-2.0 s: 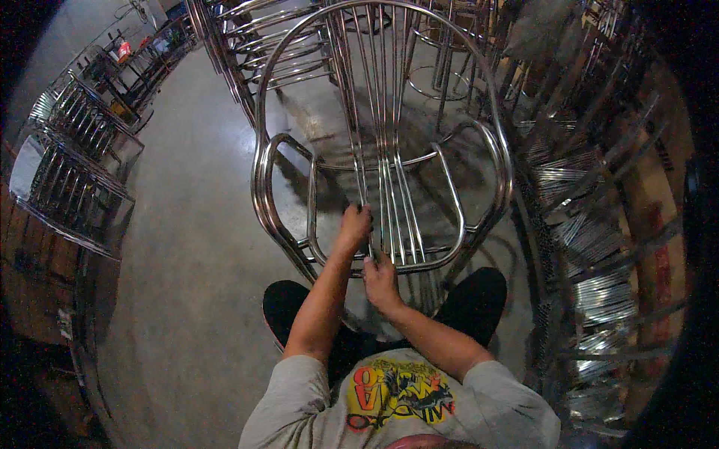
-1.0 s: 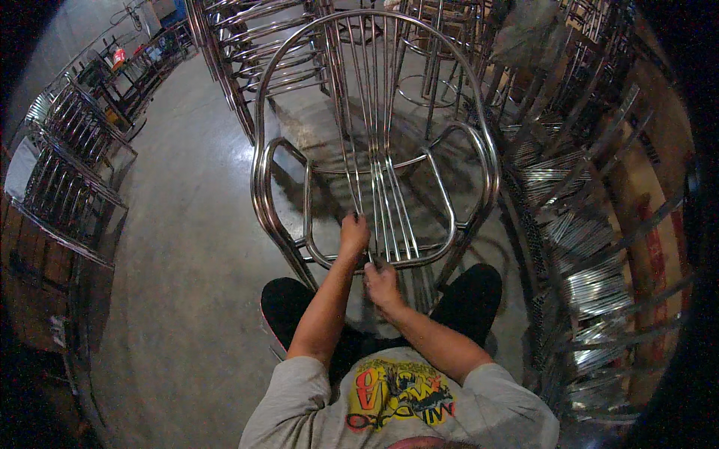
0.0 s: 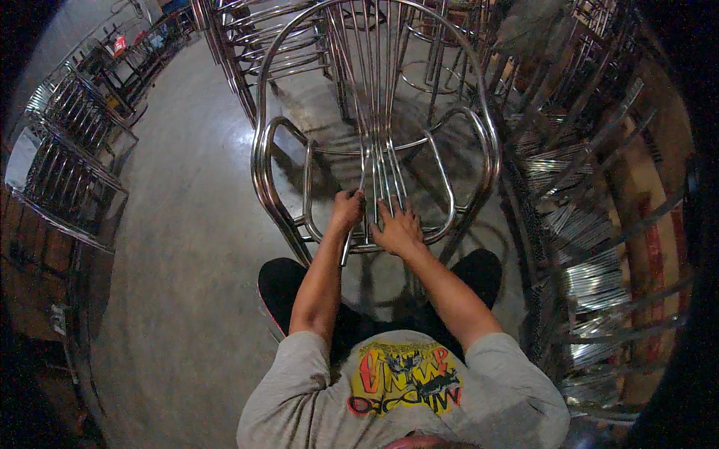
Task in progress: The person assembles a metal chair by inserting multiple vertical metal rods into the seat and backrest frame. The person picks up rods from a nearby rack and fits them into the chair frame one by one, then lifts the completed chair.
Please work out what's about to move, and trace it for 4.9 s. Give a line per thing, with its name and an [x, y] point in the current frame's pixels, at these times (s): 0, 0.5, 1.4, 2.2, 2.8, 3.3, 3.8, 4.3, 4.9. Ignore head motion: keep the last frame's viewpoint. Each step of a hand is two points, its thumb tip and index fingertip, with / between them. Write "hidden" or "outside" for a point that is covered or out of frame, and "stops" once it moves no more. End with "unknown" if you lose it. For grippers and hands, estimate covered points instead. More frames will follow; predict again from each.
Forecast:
bent chrome rod: [363, 137] [349, 124] [353, 136] [341, 141] [356, 134] stops
bent chrome rod: hidden hidden hidden hidden hidden hidden [567, 299] [625, 270] [576, 72]
left hand: [358, 189]/[360, 196] [346, 181]/[346, 185] [359, 177]/[358, 183] [353, 186]/[348, 187] [362, 179]/[358, 179] [375, 178]/[372, 181] [376, 181]/[373, 183] [402, 158]/[386, 142] [416, 95]/[406, 84]
right hand: [371, 225]/[382, 199] [370, 223]/[382, 197] [376, 223]/[380, 203] [374, 216]/[378, 196] [566, 251]/[568, 260] [545, 296]/[543, 302] [546, 305]/[547, 310] [595, 294]/[604, 298] [629, 230]/[637, 223]

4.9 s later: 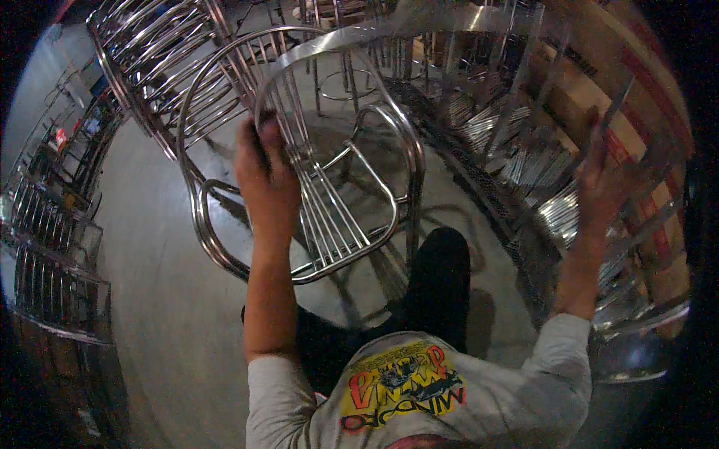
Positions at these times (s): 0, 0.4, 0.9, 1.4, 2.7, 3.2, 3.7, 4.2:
bent chrome rod: [433, 22] [316, 126] [320, 143] [327, 141] [314, 147] [321, 150] [312, 151] [312, 151]
left hand: [276, 127]/[270, 119] [323, 163]/[328, 164] [349, 203]/[340, 191] [345, 203]/[337, 191] [338, 206]/[327, 192] [347, 206]/[337, 193] [349, 206]/[339, 192] [360, 199]/[350, 184]
right hand: [567, 149]/[575, 137] [386, 246]/[385, 241] [387, 204]/[389, 201] [380, 196]/[382, 198] [339, 199]/[351, 200] [347, 204]/[357, 206] [413, 189]/[417, 183] [524, 244]/[526, 249]

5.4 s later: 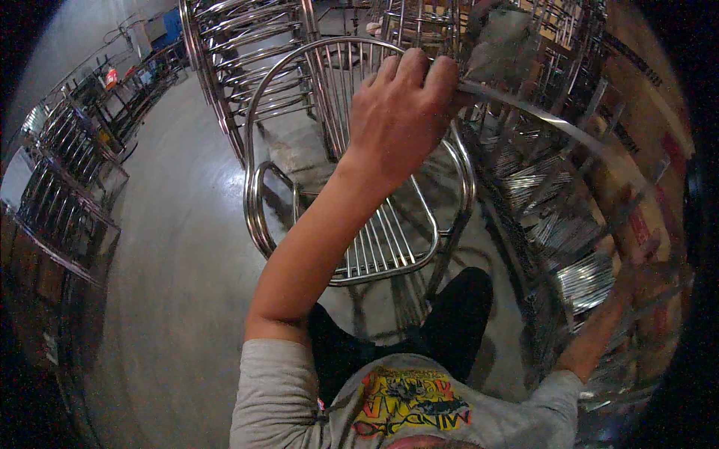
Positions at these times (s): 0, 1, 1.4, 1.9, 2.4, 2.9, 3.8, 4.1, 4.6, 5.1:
bent chrome rod: [550, 118] [326, 177] [328, 178] [322, 181] [336, 178] [330, 171] [326, 181] stops
bent chrome rod: hidden hidden hidden hidden hidden hidden hidden hidden [591, 365] [629, 345]
left hand: [456, 89]/[436, 59] [336, 197]/[331, 200] [337, 198]/[335, 201] [340, 230]/[336, 241] [336, 221]/[338, 226] [336, 211]/[335, 218] [349, 236]/[348, 241] [350, 237]/[347, 239] [373, 244]/[370, 247] [390, 229]/[377, 216]
right hand: [627, 237]/[647, 228] [350, 247]/[349, 253] [347, 246]/[348, 250] [342, 248]/[343, 250] [355, 256]/[353, 247] [355, 254]/[353, 239] [429, 279]/[433, 265] [572, 320]/[575, 323] [570, 378]/[573, 377] [607, 366]/[613, 370]

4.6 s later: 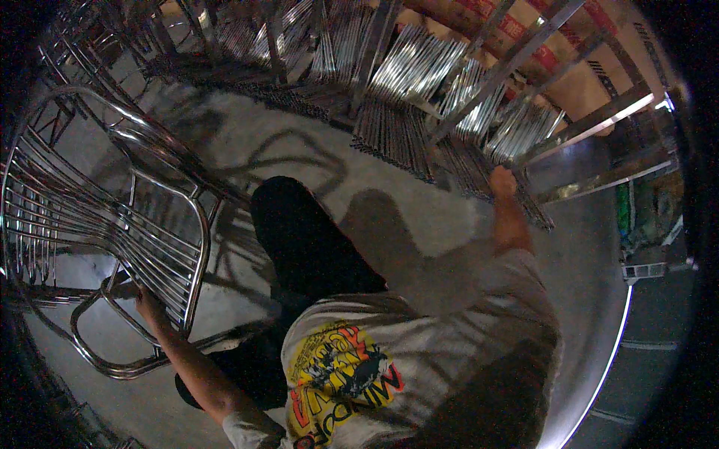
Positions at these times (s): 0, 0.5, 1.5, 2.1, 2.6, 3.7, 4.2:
bent chrome rod: [512, 148] [554, 108] [58, 210] [118, 175] [115, 173] [121, 178] [117, 188]
left hand: [141, 282]/[146, 282] [104, 297]/[92, 297] [37, 330]/[47, 330] [136, 289]/[120, 277] [131, 289]/[116, 277] [137, 289]/[121, 278] [138, 284]/[123, 275]
right hand: [495, 179]/[498, 174] [541, 155]/[557, 154] [121, 297]/[98, 253] [164, 296]/[172, 302] [143, 282]/[149, 291] [146, 286]/[156, 273] [140, 271]/[148, 255]

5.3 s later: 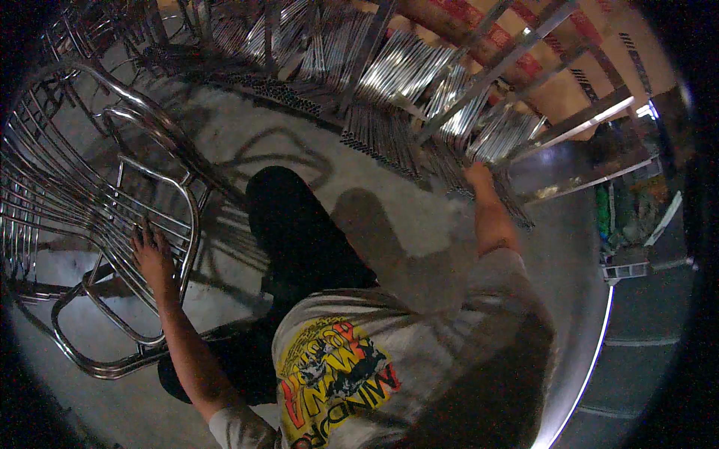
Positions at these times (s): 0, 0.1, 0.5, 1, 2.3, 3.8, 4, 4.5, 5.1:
bent chrome rod: hidden [491, 140] [472, 138] [605, 89] [65, 336] [73, 324] [71, 332] [74, 330] [75, 325]
left hand: [159, 236]/[147, 221] [157, 223]/[144, 208] [175, 228]/[165, 216] [130, 261]/[94, 242] [88, 323]/[94, 319] [108, 338]/[117, 336] [108, 348]/[115, 346] [111, 345]/[118, 348] [112, 340]/[119, 343]
right hand: [464, 162]/[473, 161] [468, 163]/[475, 163] [459, 175]/[465, 175] [570, 126]/[591, 122] [134, 376]/[142, 378] [141, 384]/[154, 386] [147, 377]/[162, 380] [144, 351]/[147, 353] [147, 348]/[147, 350]

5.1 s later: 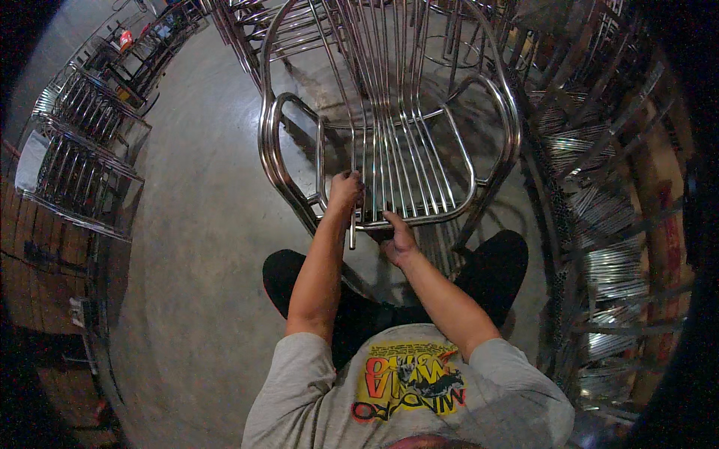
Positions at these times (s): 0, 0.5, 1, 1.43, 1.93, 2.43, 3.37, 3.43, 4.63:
bent chrome rod: [351, 122] [355, 121] [346, 112] [348, 112] [410, 130] hidden hidden hidden hidden
left hand: [357, 170]/[359, 179] [361, 166]/[365, 171] [350, 157]/[353, 166] [353, 149]/[351, 155] [407, 174]/[403, 177] [440, 256]/[435, 249] [487, 257]/[471, 253] [483, 253]/[467, 250] [481, 308]/[476, 292]
right hand: [385, 212]/[375, 212] [389, 212]/[380, 212] [384, 212]/[375, 215] [378, 208]/[370, 212] [424, 233]/[417, 232] [507, 336]/[500, 323] [577, 392]/[578, 393] [577, 392]/[578, 393] unknown

